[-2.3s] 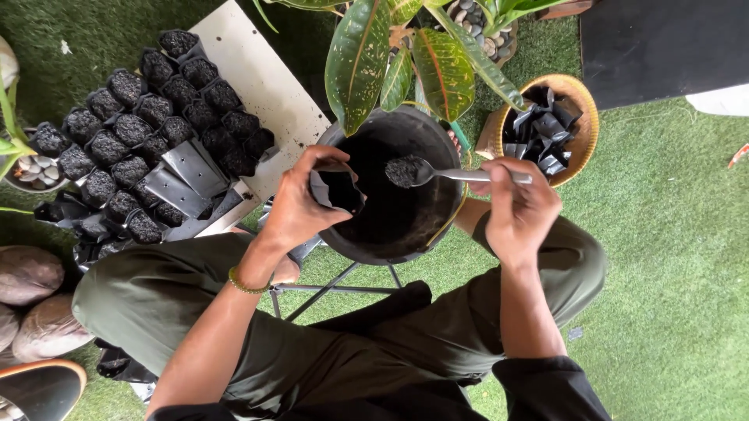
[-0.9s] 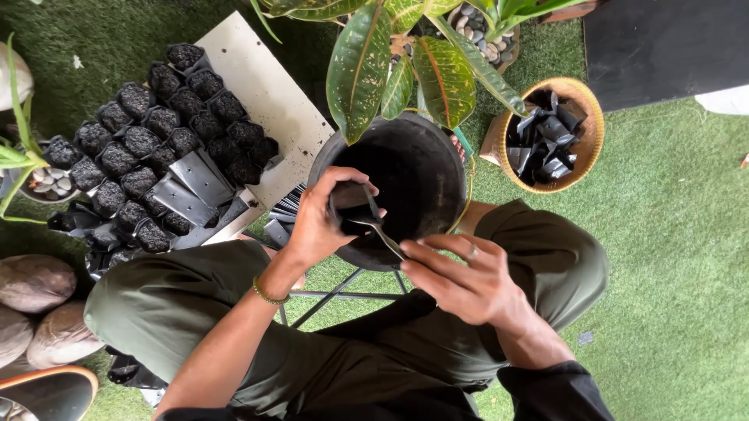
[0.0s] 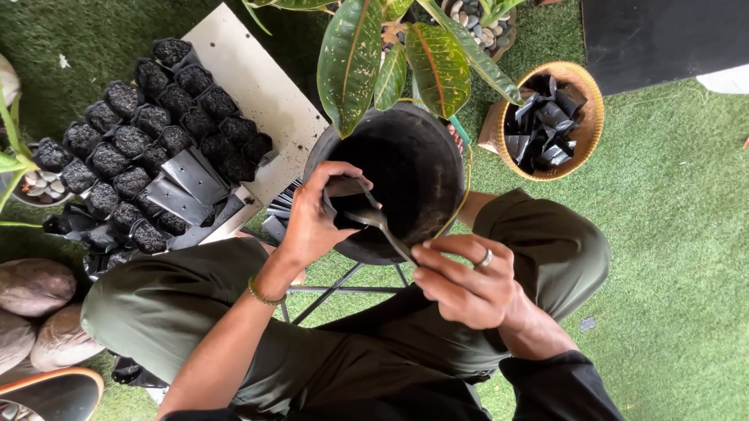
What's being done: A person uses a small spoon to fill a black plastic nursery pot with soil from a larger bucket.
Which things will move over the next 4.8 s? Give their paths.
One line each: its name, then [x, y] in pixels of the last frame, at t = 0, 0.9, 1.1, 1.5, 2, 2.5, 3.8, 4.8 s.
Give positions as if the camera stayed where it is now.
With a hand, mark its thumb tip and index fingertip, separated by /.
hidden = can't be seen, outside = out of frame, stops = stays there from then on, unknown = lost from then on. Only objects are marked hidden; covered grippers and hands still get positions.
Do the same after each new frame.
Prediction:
small black plastic nursery pot: [350, 202] [348, 207] [346, 205] [347, 200] [363, 211] [371, 221] [318, 208] [339, 198]
small metal spoon: [394, 243] [380, 238] [380, 239] [470, 189] [445, 225] hidden hidden [440, 187]
left hand: [374, 217]/[362, 176] [372, 216]/[366, 181] [369, 217]/[361, 177] [366, 219]/[362, 163] [375, 224]/[369, 181] [383, 231]/[383, 196] [351, 222]/[333, 167] [352, 218]/[342, 165]
right hand: [427, 291]/[413, 275] [407, 280]/[388, 267] [406, 273]/[395, 269] [545, 200]/[510, 187] [362, 240]/[367, 229] [387, 219]/[387, 206] [405, 172]/[411, 175] [491, 176]/[458, 180]

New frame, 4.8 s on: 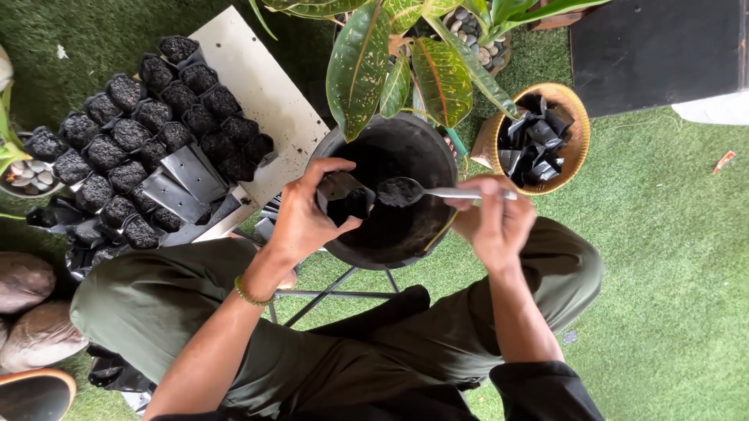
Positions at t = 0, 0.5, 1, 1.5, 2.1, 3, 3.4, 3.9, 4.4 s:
small black plastic nursery pot: [344, 199] [363, 204] [355, 205] [355, 204] [353, 207] [351, 209] [352, 210] [356, 211] [369, 225]
small metal spoon: [442, 193] [429, 210] [392, 230] [394, 237] [391, 250] [388, 249] [382, 240] [454, 237] [452, 227]
left hand: [356, 219]/[350, 167] [374, 221]/[369, 171] [369, 227]/[368, 177] [370, 223]/[365, 181] [373, 221]/[363, 180] [363, 223]/[361, 182] [366, 224]/[364, 182] [376, 226]/[370, 181] [383, 240]/[381, 200]
right hand: [491, 184]/[459, 187] [463, 209]/[441, 211] [415, 255]/[399, 247] [429, 268]/[400, 260] [424, 289]/[396, 274] [422, 285]/[392, 274] [420, 268]/[385, 262] [459, 228]/[440, 227] [371, 262]/[377, 255]

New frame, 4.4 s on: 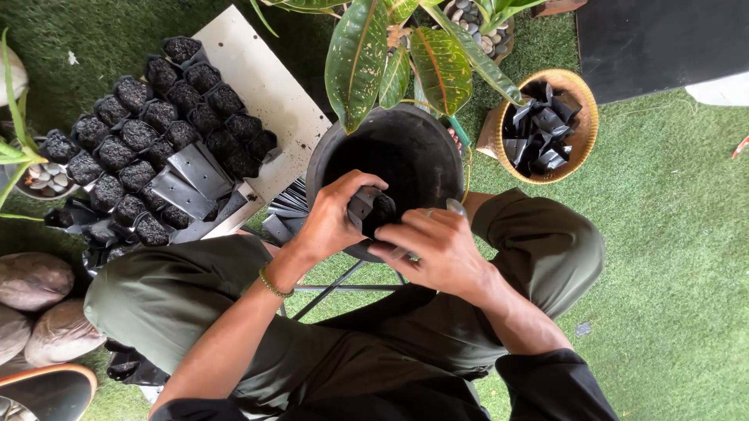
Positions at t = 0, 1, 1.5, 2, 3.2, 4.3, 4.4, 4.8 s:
small black plastic nursery pot: [371, 210] [348, 190] [345, 196] [326, 190] [358, 195] [353, 200] stops
small metal spoon: [454, 208] [464, 149] [397, 170] [383, 174] [397, 209] [388, 224] [385, 229] [392, 232]
left hand: [386, 227]/[383, 186] [368, 213]/[359, 160] [361, 216]/[355, 166] [349, 209]/[339, 160] [382, 210]/[376, 168] [377, 208]/[372, 175] stops
right hand: [373, 245]/[379, 238] [424, 165]/[409, 149] [391, 167]/[392, 168] [402, 161]/[388, 168] [422, 231]/[403, 227] [424, 255]/[390, 244] [422, 261]/[390, 252] [425, 286]/[395, 259]

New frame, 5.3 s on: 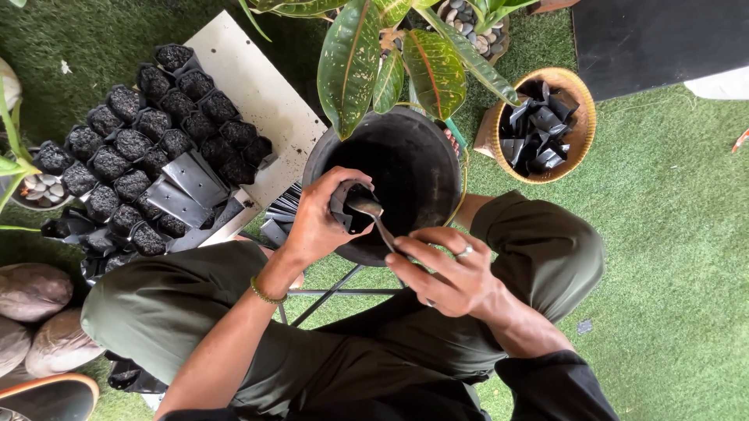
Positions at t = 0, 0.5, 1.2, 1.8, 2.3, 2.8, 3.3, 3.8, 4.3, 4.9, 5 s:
small black plastic nursery pot: [353, 206] [356, 200] [355, 204] [356, 202] [357, 209] [356, 202] [361, 211] [341, 206] [332, 202] stops
small metal spoon: [387, 237] [390, 236] [388, 242] [391, 245] [393, 234] [402, 242] [394, 240] [423, 157] [412, 166] [399, 176] [415, 175]
left hand: [378, 214]/[371, 180] [376, 226]/[373, 164] [376, 221]/[357, 181] [373, 222]/[370, 178] [373, 228]/[371, 185] [376, 221]/[372, 168] [385, 226]/[367, 183] [372, 227]/[360, 182] [359, 225]/[345, 177] [359, 219]/[347, 173] [357, 219]/[347, 171]
right hand: [418, 290]/[389, 262] [425, 263]/[394, 258] [426, 269]/[394, 265] [433, 271]/[398, 271] [433, 267]/[396, 257] [435, 273]/[411, 266] [430, 265]/[401, 262] [443, 155]/[434, 154] [380, 189]/[380, 188] [417, 169]/[409, 168] [438, 168]/[427, 166]

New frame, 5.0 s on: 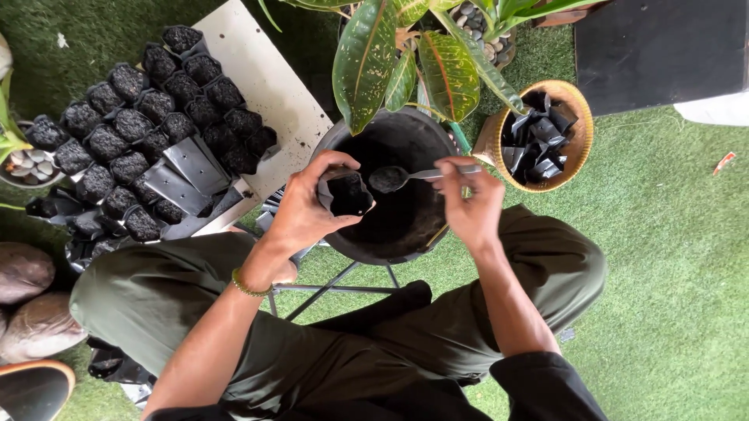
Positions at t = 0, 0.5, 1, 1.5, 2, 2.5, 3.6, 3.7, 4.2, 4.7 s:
small black plastic nursery pot: [345, 193] [362, 191] [367, 196] [361, 199] [362, 201] [365, 206] [367, 204] [367, 204] [369, 194] [368, 202]
small metal spoon: [425, 174] [462, 188] [409, 206] [408, 236] [414, 241] [415, 240] [410, 236] [403, 237] [415, 235] [408, 244]
left hand: [367, 214]/[361, 166] [371, 213]/[369, 169] [379, 220]/[377, 173] [386, 226]/[384, 177] [392, 224]/[383, 179] [395, 223]/[386, 185] [389, 217]/[383, 181] [386, 219]/[381, 182] [378, 220]/[381, 156] [385, 216]/[370, 178]
right hand: [448, 169]/[437, 166] [498, 183]/[486, 179] [430, 228]/[415, 223] [428, 265]/[418, 261] [441, 280]/[425, 271] [435, 283]/[427, 277] [439, 277]/[415, 264] [436, 280]/[407, 263] [441, 264]/[424, 260] [435, 276]/[419, 273]

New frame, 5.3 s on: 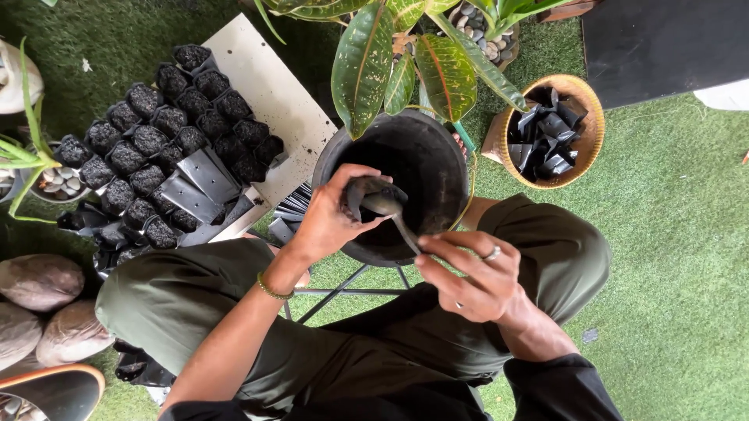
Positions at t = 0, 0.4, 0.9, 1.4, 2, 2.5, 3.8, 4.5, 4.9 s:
small black plastic nursery pot: [372, 199] [368, 198] [367, 202] [370, 206] [366, 201] [371, 204] [345, 203] [343, 193] [369, 192]
small metal spoon: [407, 235] [397, 244] [397, 236] [400, 238] [406, 231] [406, 234] [391, 199] [444, 172] [461, 184]
left hand: [389, 213]/[386, 165] [390, 220]/[376, 169] [380, 217]/[374, 177] [381, 222]/[377, 183] [381, 219]/[371, 178] [379, 224]/[380, 172] [364, 225]/[361, 175] [371, 207]/[359, 167] [386, 212]/[382, 171]
right hand: [439, 268]/[415, 262] [424, 278]/[406, 271] [425, 262]/[399, 259] [436, 279]/[408, 265] [446, 262]/[413, 259] [433, 256]/[415, 257] [388, 203]/[387, 202] [474, 165]/[462, 163] [503, 180]/[485, 178]

